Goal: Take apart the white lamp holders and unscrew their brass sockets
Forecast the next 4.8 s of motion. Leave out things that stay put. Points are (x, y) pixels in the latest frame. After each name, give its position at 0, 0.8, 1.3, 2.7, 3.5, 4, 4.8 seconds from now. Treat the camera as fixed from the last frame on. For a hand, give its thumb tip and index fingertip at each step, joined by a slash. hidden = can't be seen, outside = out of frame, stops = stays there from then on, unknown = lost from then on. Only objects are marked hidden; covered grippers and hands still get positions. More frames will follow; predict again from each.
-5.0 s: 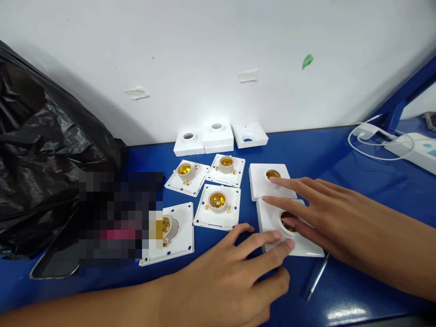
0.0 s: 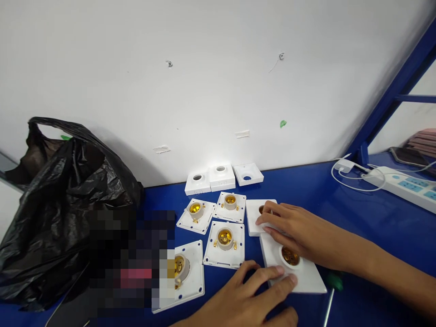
left hand: (291, 321)/(291, 307) (291, 323)/(289, 314) (290, 322)/(288, 312) (290, 324)/(289, 313) (289, 323)/(288, 313) outside/(289, 315) outside/(291, 319)

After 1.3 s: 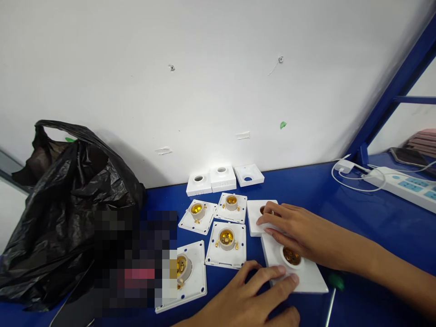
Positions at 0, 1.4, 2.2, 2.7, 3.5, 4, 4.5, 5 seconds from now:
left hand: (291, 321)/(290, 311) (292, 323)/(290, 313) (291, 322)/(290, 312) (292, 326)/(290, 315) outside/(292, 318) outside/(296, 320) outside/(297, 322) outside/(298, 323)
right hand: (268, 231)/(257, 230) (269, 232)/(257, 230) (270, 232)/(257, 230) (270, 232)/(257, 231) (271, 234)/(256, 230) (272, 233)/(256, 228) (273, 233)/(258, 231) (280, 237)/(263, 236)

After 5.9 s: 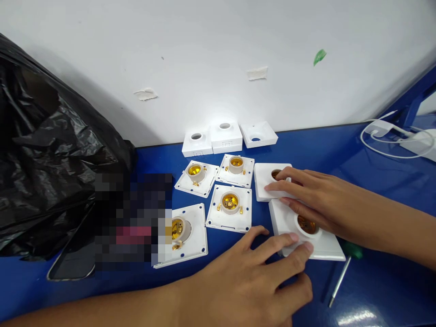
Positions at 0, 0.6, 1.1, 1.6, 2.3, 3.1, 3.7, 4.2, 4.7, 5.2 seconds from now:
right hand: (292, 206)/(267, 201) (292, 206)/(269, 201) (292, 204)/(265, 190) (297, 206)/(269, 200) (297, 205)/(265, 193) (297, 205)/(264, 195) (293, 204)/(264, 198) (291, 203)/(264, 197) (290, 203)/(265, 194) (289, 203)/(263, 192)

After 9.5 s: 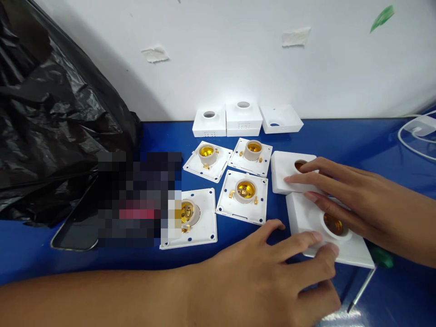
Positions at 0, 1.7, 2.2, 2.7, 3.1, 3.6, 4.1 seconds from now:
left hand: (312, 303)/(322, 287) (309, 299)/(323, 288) (309, 294)/(324, 287) (311, 298)/(327, 291) (311, 297)/(329, 290) (312, 294)/(331, 290) (312, 290)/(337, 293)
right hand: (320, 205)/(284, 187) (316, 203)/(283, 189) stops

